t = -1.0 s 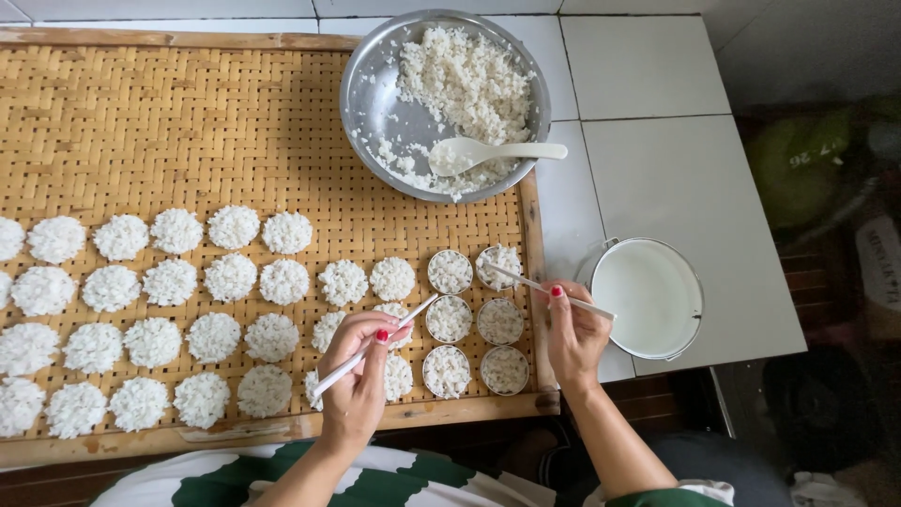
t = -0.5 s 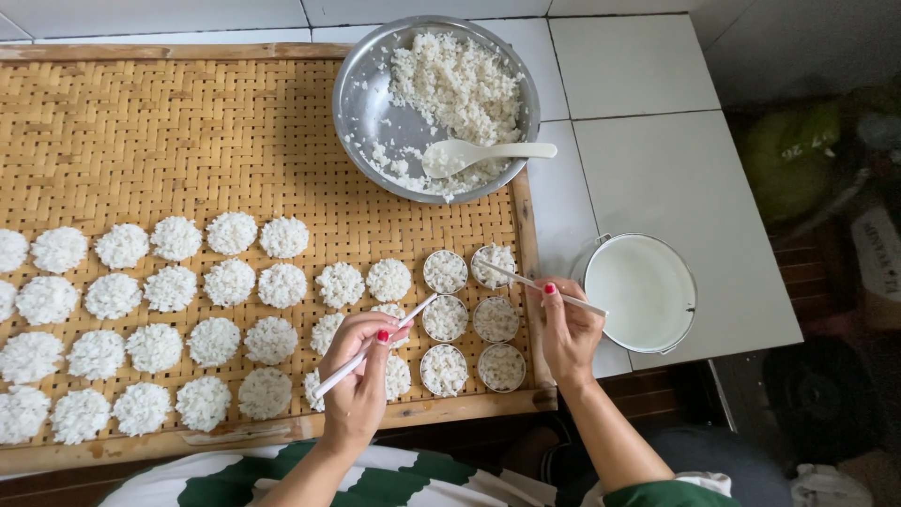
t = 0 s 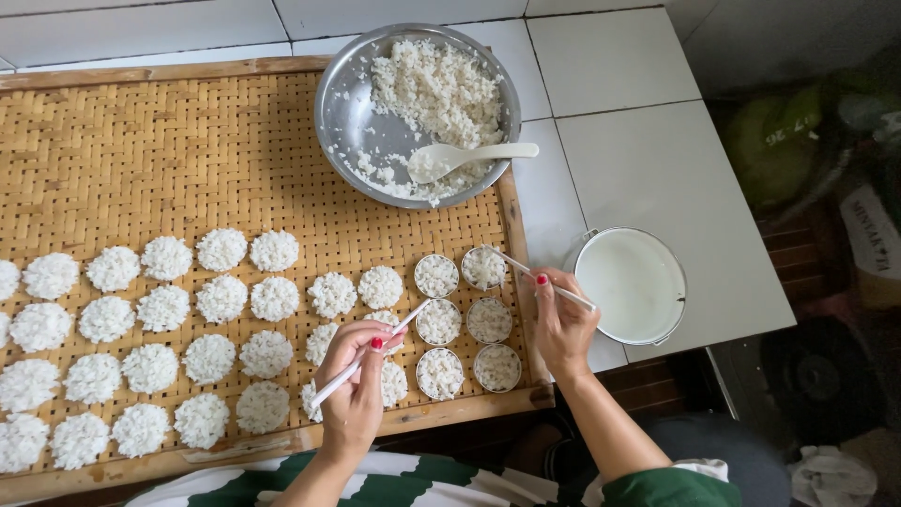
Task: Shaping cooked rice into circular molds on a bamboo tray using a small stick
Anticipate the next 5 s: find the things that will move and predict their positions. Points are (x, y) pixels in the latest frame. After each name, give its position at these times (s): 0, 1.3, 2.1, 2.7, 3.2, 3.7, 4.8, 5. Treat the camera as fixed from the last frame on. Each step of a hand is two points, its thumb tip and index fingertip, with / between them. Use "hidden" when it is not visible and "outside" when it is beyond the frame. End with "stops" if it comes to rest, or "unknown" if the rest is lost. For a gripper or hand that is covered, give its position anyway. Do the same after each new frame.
thin white stick: (542, 279) (525, 301) (524, 300) (547, 300) (539, 303) (536, 298) (550, 301) (551, 299)
right hand: (538, 280)/(532, 272) (521, 306)/(513, 291) (522, 303)/(518, 292) (546, 298)/(535, 301) (533, 298)/(524, 300) (536, 296)/(527, 298) (543, 297)/(537, 300) (547, 296)/(541, 297)

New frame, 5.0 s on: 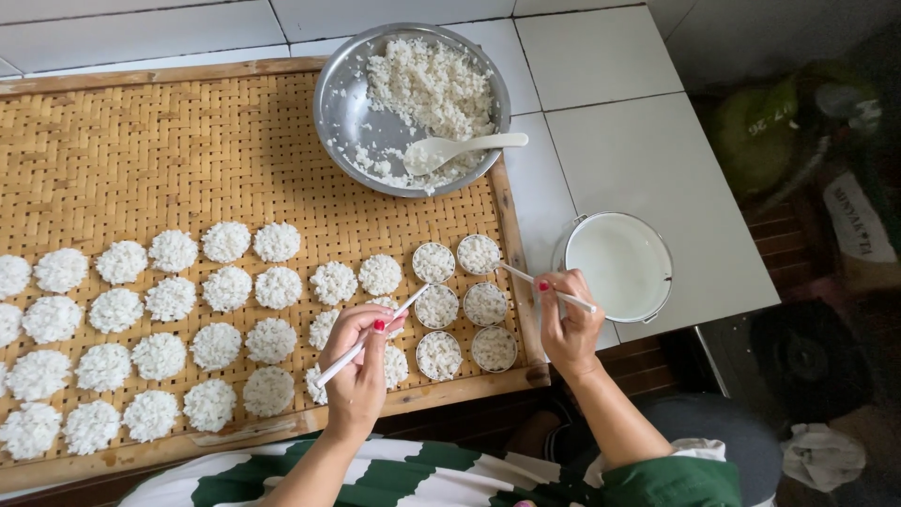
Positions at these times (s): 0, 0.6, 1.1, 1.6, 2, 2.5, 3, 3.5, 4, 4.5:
thin white stick: (373, 334) (372, 334) (372, 335) (373, 336) (372, 337) (371, 338) (371, 337) (375, 337) (377, 335) (426, 361)
thin white stick: (546, 287) (546, 281) (539, 283) (535, 281) (527, 278) (520, 277) (552, 276) (546, 285) (541, 282) (518, 277)
left hand: (386, 327)/(390, 317) (384, 324)/(388, 316) (384, 325)/(389, 317) (385, 328)/(390, 320) (383, 330)/(389, 319) (384, 331)/(387, 318) (383, 329)/(388, 318) (386, 330)/(392, 319) (389, 330)/(393, 319) (433, 349)/(439, 341)
right hand: (542, 284)/(536, 285) (545, 285)/(537, 280) (537, 283)/(530, 280) (531, 282)/(522, 274) (521, 278)/(515, 271) (515, 281)/(509, 270) (550, 274)/(542, 275) (543, 280)/(537, 287) (537, 277)/(529, 281) (516, 279)/(508, 268)

